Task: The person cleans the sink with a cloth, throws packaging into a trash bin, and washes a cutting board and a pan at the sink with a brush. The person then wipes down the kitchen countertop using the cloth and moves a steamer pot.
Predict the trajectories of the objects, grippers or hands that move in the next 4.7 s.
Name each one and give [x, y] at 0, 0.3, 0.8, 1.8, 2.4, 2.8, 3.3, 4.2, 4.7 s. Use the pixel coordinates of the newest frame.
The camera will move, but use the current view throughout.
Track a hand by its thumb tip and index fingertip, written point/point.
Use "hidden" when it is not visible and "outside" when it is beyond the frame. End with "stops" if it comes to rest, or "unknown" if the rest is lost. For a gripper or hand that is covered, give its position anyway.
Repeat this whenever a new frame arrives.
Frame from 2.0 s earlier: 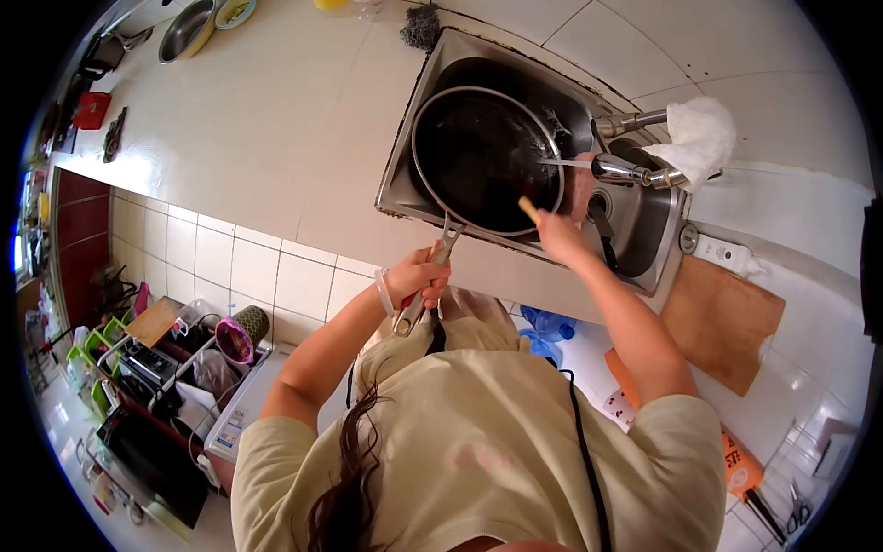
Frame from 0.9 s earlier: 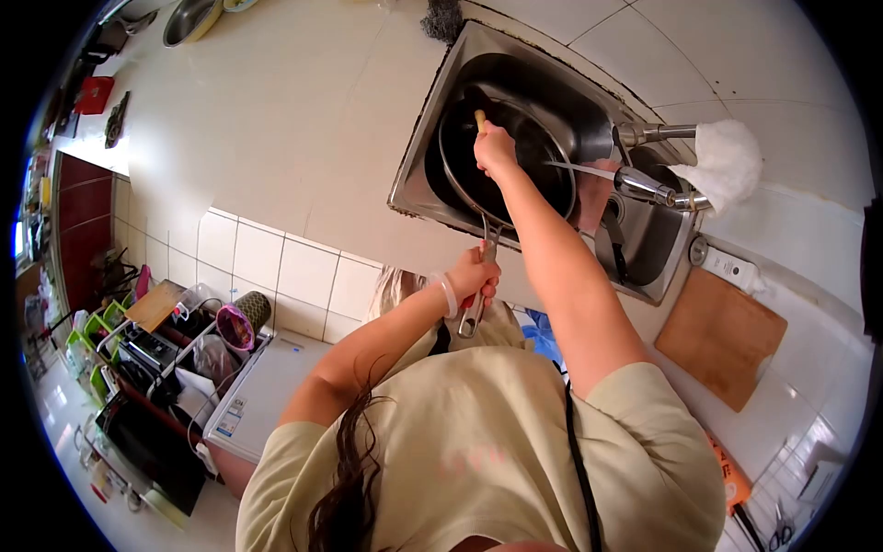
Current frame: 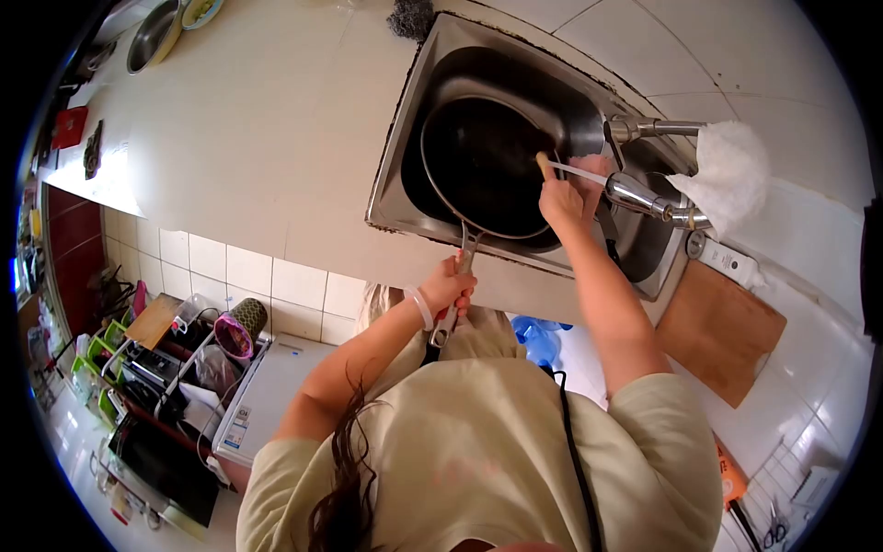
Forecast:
wooden-handled dish brush: [542, 161] [463, 181] [494, 180] [544, 171] [496, 130] [522, 227] [464, 213] [487, 217] [515, 193]
left hand: [476, 280]/[469, 278] [467, 281]/[461, 276] [465, 279]/[458, 272] [444, 270]/[435, 265] [444, 271]/[438, 266] [447, 270]/[440, 266] [446, 272]/[440, 266] [446, 274]/[444, 269] [456, 279]/[451, 271]
right hand: [551, 186]/[548, 160] [483, 200]/[474, 180] [498, 193]/[491, 182] [558, 180]/[564, 183] [498, 133]/[492, 155] [536, 239]/[544, 260] [479, 229]/[487, 240] [500, 218]/[512, 242] [514, 200]/[517, 220]

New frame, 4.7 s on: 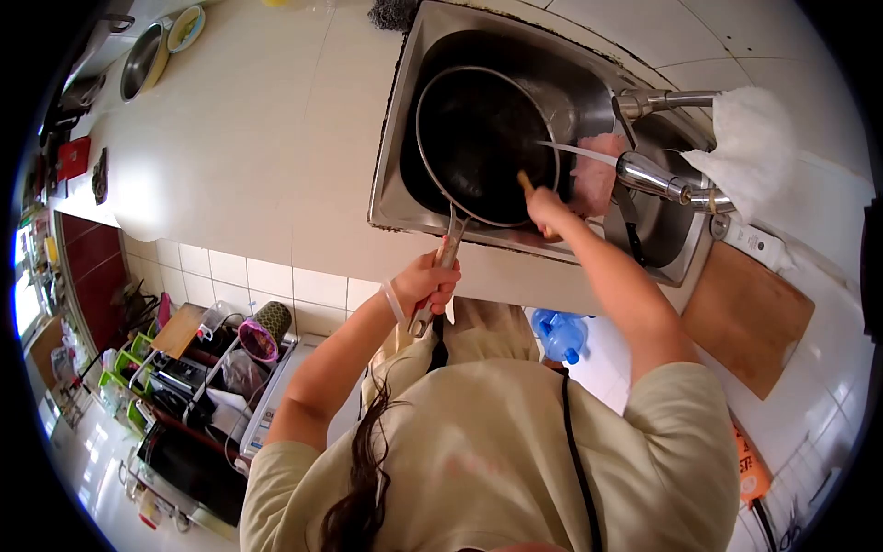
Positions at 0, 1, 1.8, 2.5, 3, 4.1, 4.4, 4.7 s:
black frying pan: [487, 146] [481, 144] [478, 144] [493, 131] [520, 132] [537, 140] [575, 151] [528, 213]
wooden-handled dish brush: [524, 181] [455, 128] [509, 114] [548, 176] [606, 187] [584, 182] [544, 155] [560, 131]
left hand: [460, 278]/[455, 269] [461, 280]/[455, 273] [466, 261]/[453, 266] [454, 273]/[448, 271] [428, 296]/[417, 286] [413, 355]/[395, 333] [397, 393]/[376, 375] [385, 417]/[371, 405]
right hand: [523, 188]/[529, 209] [463, 145]/[470, 169] [504, 122]/[497, 135] [563, 200]/[565, 199] [611, 219]/[610, 222] [597, 192]/[605, 169] [555, 190]/[556, 159] [570, 193]/[570, 160]

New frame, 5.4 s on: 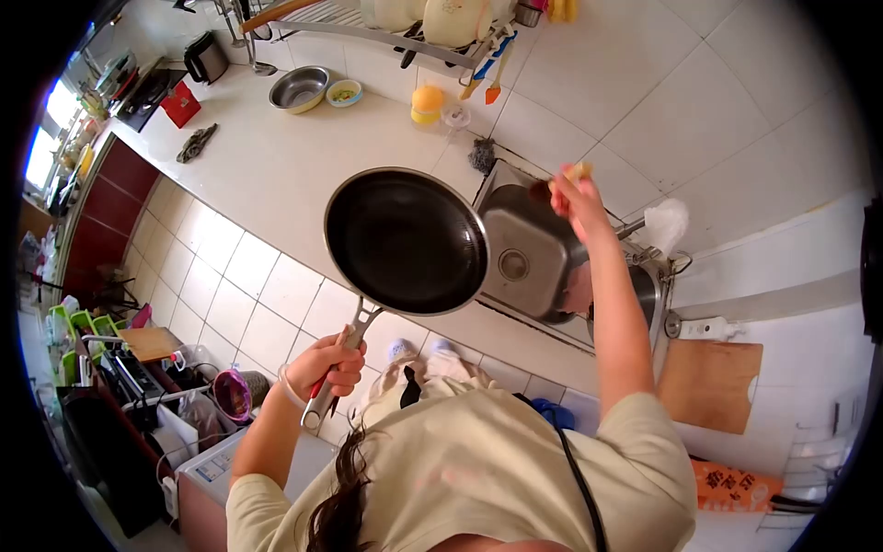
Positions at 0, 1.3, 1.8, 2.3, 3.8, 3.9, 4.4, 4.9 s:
black frying pan: [407, 240] [331, 247] [181, 236] [104, 217] [130, 80] stops
wooden-handled dish brush: [563, 181] [470, 101] [456, 111] [456, 111] hidden hidden hidden hidden
left hand: [355, 357]/[356, 353] [330, 364]/[334, 361] [185, 337]/[189, 333] [99, 287]/[103, 284] [111, 109]/[112, 109] [113, 107]/[114, 107] [116, 105]/[123, 107] [93, 109]/[96, 107]
right hand: [559, 168]/[557, 175] [488, 85]/[500, 77] [279, 160]/[284, 168] [169, 146]/[174, 138] [124, 94]/[126, 95] [126, 91]/[128, 91] [126, 80]/[126, 81] [103, 63]/[108, 54]

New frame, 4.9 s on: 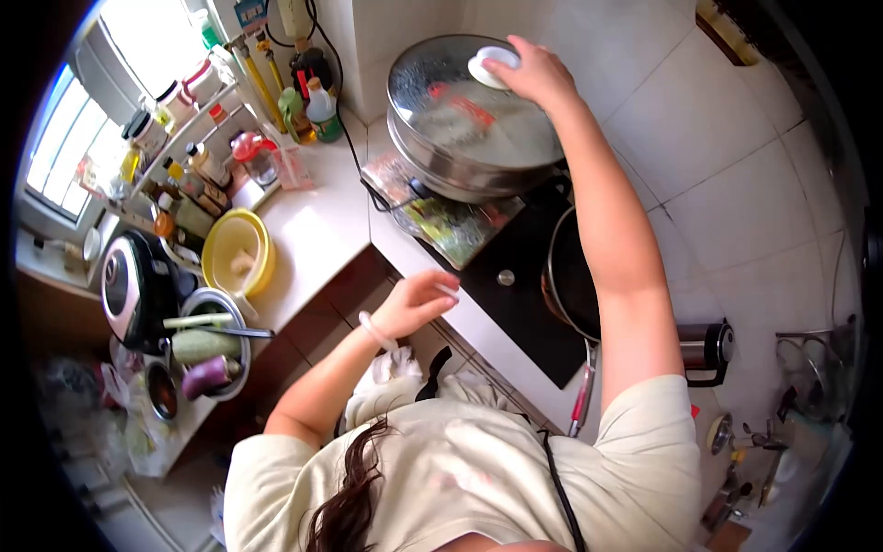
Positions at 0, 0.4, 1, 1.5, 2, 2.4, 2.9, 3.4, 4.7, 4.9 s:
glass lid with white knob: [476, 99] [501, 78] [613, 271] [601, 267] [608, 271] stops
steel steamer pot with cloth liner: [473, 138] [473, 138] [473, 138] [473, 138] [473, 138] [473, 138] [485, 125] [494, 121] outside outside
black power cord: [378, 204] [378, 204] [378, 204] [378, 204] [358, 193] [298, 189] [275, 191] [275, 191] hidden hidden
left hand: [450, 303]/[455, 286] [385, 278]/[393, 267] [350, 119]/[358, 111] [403, 194]/[401, 191] [408, 202]/[402, 203] [324, 235]/[316, 235] [400, 56]/[398, 74] [416, 49]/[418, 56] [694, 518]/[686, 522] [704, 521]/[698, 524]
right hand: [490, 63]/[512, 40] [518, 36]/[540, 25] [627, 247]/[645, 243] [593, 247]/[615, 239] [420, 188]/[418, 200] [445, 209]/[441, 217] [578, 188]/[562, 187] [590, 198]/[568, 205] outside outside

